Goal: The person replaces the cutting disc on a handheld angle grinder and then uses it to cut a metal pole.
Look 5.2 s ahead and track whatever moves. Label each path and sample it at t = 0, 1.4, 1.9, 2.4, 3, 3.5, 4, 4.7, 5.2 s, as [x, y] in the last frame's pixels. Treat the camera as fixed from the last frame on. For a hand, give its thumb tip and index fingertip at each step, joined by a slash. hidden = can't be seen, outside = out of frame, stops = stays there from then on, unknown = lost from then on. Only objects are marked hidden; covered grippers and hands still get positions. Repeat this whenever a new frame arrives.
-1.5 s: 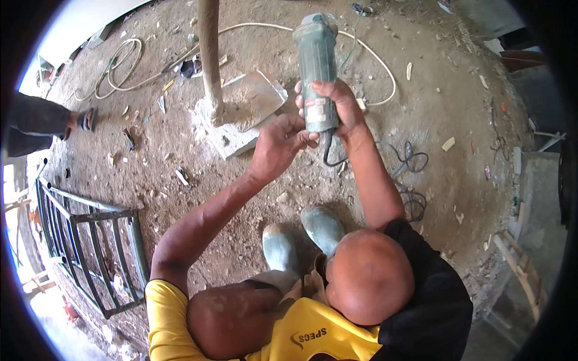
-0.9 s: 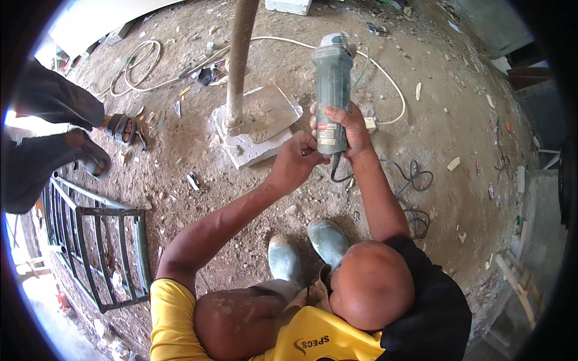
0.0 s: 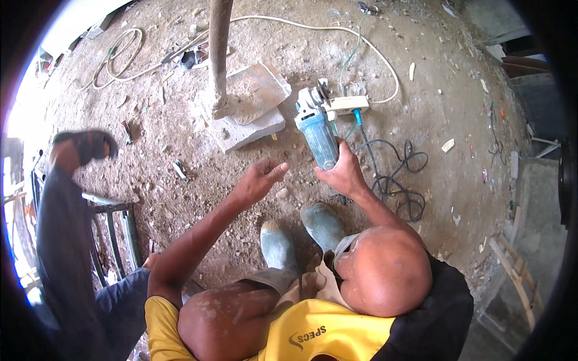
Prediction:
teal angle grinder: [317, 128] [318, 155] [311, 160] [330, 158] [323, 160] [321, 162] [341, 164] stops
blue plug with black cord: [358, 116] [358, 116] [358, 116] [358, 116] [358, 116] [358, 116] [358, 116] [372, 99] [372, 112]
small worn dark cutting disc: [323, 92] [314, 130] [298, 142] stops
metal lock nut: hidden [316, 129] [299, 142] [296, 142] [299, 143] stops
left hand: [285, 166]/[280, 171] [275, 189]/[268, 188] [277, 193]/[269, 193] [283, 207]/[277, 202] [284, 209]/[278, 203] [288, 214]/[282, 207] [295, 224]/[291, 214] [345, 108]/[332, 98] [395, 101]/[369, 100]
right hand: [317, 167]/[332, 141] [332, 183]/[342, 155] [327, 187]/[334, 158] [326, 188]/[330, 161] [320, 194]/[328, 163] [319, 196]/[328, 164] [357, 126]/[365, 126] [368, 102]/[366, 111] [372, 115]/[374, 118]

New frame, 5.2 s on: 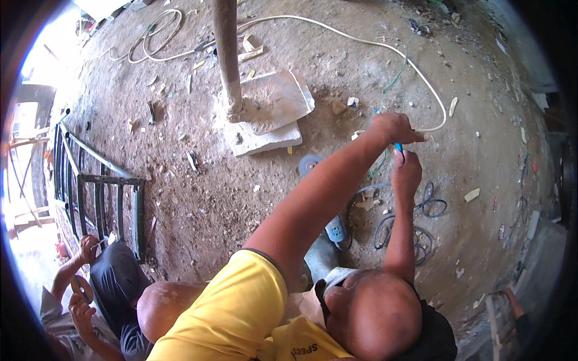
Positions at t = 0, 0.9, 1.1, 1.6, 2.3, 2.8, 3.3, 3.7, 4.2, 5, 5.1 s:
teal angle grinder: [332, 224] [332, 224] [332, 224] [332, 224] [332, 224] [323, 194] [305, 188] [289, 175] [263, 193] [206, 235] [168, 239]
white power strip: [383, 129] [406, 125] [368, 141] [373, 143] hidden hidden [348, 114] stops
blue plug with black cord: [398, 148] [408, 148] [408, 158] [411, 158] [404, 138] stops
small worn dark cutting disc: [309, 164] [309, 164] [309, 164] [309, 164] [310, 166] [311, 167] [315, 166] [316, 165] [301, 165] [270, 166] [249, 160]
metal lock nut: [314, 166] [314, 166] [314, 166] [314, 166] [312, 166] [311, 167] hidden hidden hidden hidden [258, 155]
left hand: [426, 141]/[399, 132] [417, 130]/[402, 124] [418, 138]/[402, 131] [420, 139]/[406, 132] [408, 129]/[390, 105] [388, 130]/[390, 100] [276, 270]/[294, 251] [225, 310]/[240, 292] [181, 320]/[188, 308] [207, 207]/[231, 208] [205, 199]/[238, 198]
right hand: [398, 150]/[400, 153] [403, 145]/[404, 147] [404, 152]/[404, 154] [409, 153]/[411, 154] [409, 156]/[429, 147] [319, 216]/[341, 189] [318, 213]/[339, 197] [320, 211]/[342, 194] [325, 208]/[350, 184] [307, 226]/[308, 200] [289, 233]/[285, 202]

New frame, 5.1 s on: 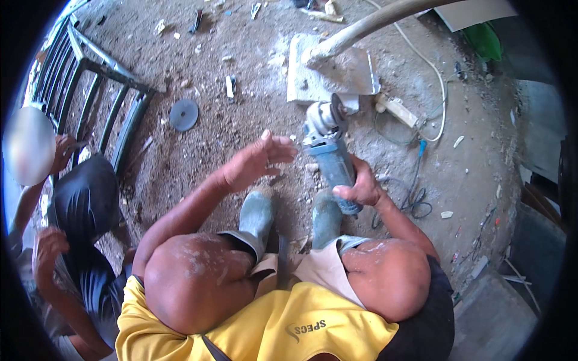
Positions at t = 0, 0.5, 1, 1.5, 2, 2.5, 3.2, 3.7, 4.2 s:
teal angle grinder: [332, 155] [259, 133] [244, 155] [251, 166] [249, 172] [247, 160] [253, 165] [258, 165] [268, 174]
small worn dark cutting disc: [339, 110] [285, 81] [270, 91] [273, 113] [269, 129] [250, 104] [249, 105] [256, 109] [281, 123]
metal lock nut: [342, 109] [292, 80] [276, 89] [278, 111] [277, 133] hidden hidden hidden hidden
left hand: [263, 129]/[291, 142] [219, 115]/[292, 114] [220, 124]/[270, 117] [219, 136]/[272, 131] [205, 156]/[276, 145] [205, 129]/[260, 133] [211, 139]/[259, 134] [213, 133]/[262, 136] [237, 141]/[274, 143]
right hand: [336, 191]/[333, 161] [292, 200]/[284, 142] [282, 198]/[261, 168] [268, 205]/[260, 188] [269, 225]/[261, 187] [278, 158]/[288, 87] [273, 176]/[270, 115] unknown

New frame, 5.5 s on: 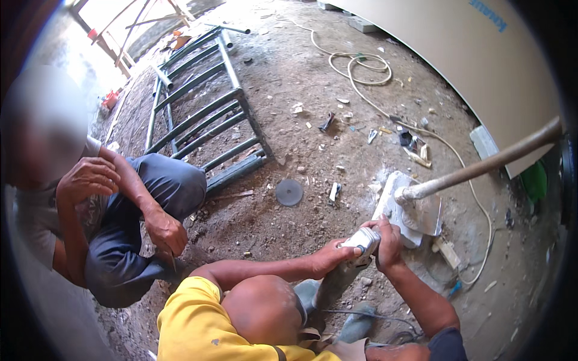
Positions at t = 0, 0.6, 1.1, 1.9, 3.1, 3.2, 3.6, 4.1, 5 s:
teal angle grinder: [352, 257] [348, 253] [347, 255] [352, 260] [354, 247] [349, 243] [310, 245] [297, 253] [296, 257]
left hand: [357, 250]/[364, 248] [351, 248]/[364, 239] [353, 252]/[364, 238] [357, 260]/[362, 247] [355, 236]/[369, 222] [347, 232]/[364, 221] [295, 243]/[322, 220] [267, 238]/[304, 232] [256, 223]/[308, 233]
right hand: [383, 215]/[363, 227] [384, 201]/[361, 218] [388, 203]/[364, 220] [383, 215]/[364, 227] [382, 188]/[364, 206] [375, 182]/[358, 203] [346, 192]/[326, 210] [325, 214]/[316, 210] [311, 226]/[325, 188]

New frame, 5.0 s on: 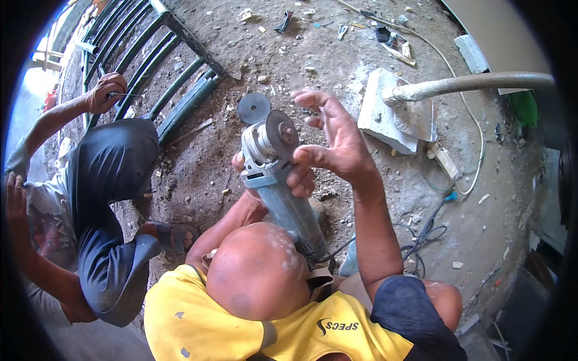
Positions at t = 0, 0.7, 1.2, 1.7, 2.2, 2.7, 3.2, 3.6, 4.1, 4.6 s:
teal angle grinder: [284, 194] [284, 193] [284, 192] [281, 201] [281, 200] [285, 194] [285, 194] [289, 198] [292, 188] [295, 190]
small worn dark cutting disc: [283, 134] [284, 135] [282, 134] [271, 134] [258, 134] [277, 135] [281, 135] [283, 133] [384, 130] [386, 130]
metal lock nut: [287, 133] [288, 134] [285, 133] [277, 133] [271, 133] [281, 133] [338, 104] hidden hidden hidden
left hand: [221, 161]/[292, 159] [228, 155]/[291, 162] [276, 147]/[293, 162] [270, 147]/[286, 161] [266, 144]/[281, 157] [279, 146]/[290, 164] [279, 148]/[293, 162] [280, 147]/[295, 157] [284, 147]/[306, 150] [281, 147]/[309, 156]
right hand: [297, 154]/[304, 95] [291, 151]/[307, 75] [312, 139]/[321, 79] [276, 147]/[299, 67] [272, 152]/[275, 128] [298, 150]/[300, 108] [335, 112]/[332, 99] [311, 115]/[306, 126] [396, 133]/[392, 140] [356, 125]/[358, 114]

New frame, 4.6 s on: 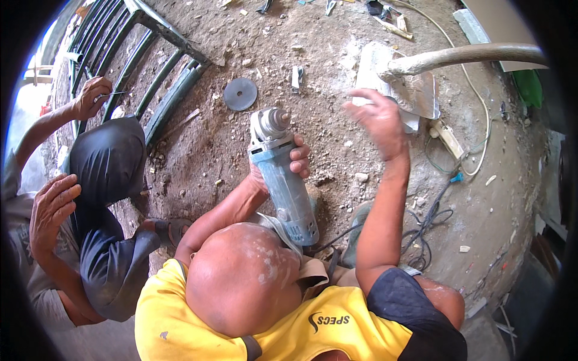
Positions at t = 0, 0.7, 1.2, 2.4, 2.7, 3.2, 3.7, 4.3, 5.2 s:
teal angle grinder: [284, 179] [284, 183] [282, 179] [287, 171] [290, 143] [311, 124] [308, 124] [311, 122] [293, 125]
large grey and orange cutting disc: [240, 94] [240, 94] [240, 94] [240, 94] [240, 94] [238, 90] [240, 91] [214, 95] [273, 82]
left hand: [266, 134]/[296, 141] [271, 126]/[292, 138] [268, 137]/[294, 140] [265, 127]/[296, 134] [257, 102]/[288, 107] [251, 111]/[240, 98] [255, 105]/[238, 94] [182, 101]/[227, 74] [287, 111]/[265, 57]
right hand: [346, 103]/[350, 91] [282, 137]/[283, 113] [327, 129]/[326, 123] [325, 145]/[327, 131] [285, 163]/[293, 135] [303, 139]/[317, 120] [301, 139]/[313, 121] [303, 138]/[316, 115] [298, 143]/[307, 104]

